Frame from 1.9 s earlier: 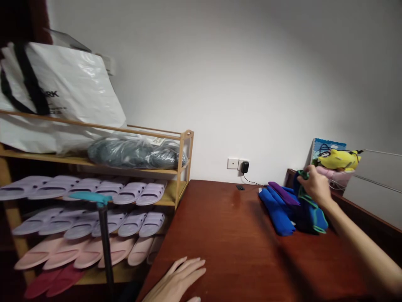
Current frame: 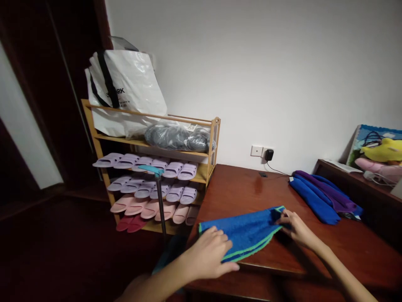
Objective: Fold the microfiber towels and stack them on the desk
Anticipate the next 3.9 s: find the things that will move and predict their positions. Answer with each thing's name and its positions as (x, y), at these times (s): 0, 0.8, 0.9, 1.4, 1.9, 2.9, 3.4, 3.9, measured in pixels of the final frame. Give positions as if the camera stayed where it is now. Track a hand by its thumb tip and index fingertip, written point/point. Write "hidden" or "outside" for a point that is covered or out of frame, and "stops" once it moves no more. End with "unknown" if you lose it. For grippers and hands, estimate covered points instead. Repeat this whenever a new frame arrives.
blue towel with green trim: (244, 232) (251, 228) (252, 230) (251, 223) (261, 237) (251, 228) (254, 220) (254, 224)
left hand: (237, 269)/(231, 253) (256, 212)/(252, 220) (255, 211)/(252, 219) (244, 195)/(242, 193) (209, 196)/(209, 193) (221, 207)/(220, 195) (218, 195)/(217, 191) (216, 188)/(215, 184)
right hand: (280, 226)/(275, 226) (258, 232)/(254, 231) (258, 233)/(257, 235) (266, 237)/(261, 231) (340, 240)/(333, 230) (292, 207)/(294, 202) (293, 205)/(295, 200) (294, 204)/(296, 199)

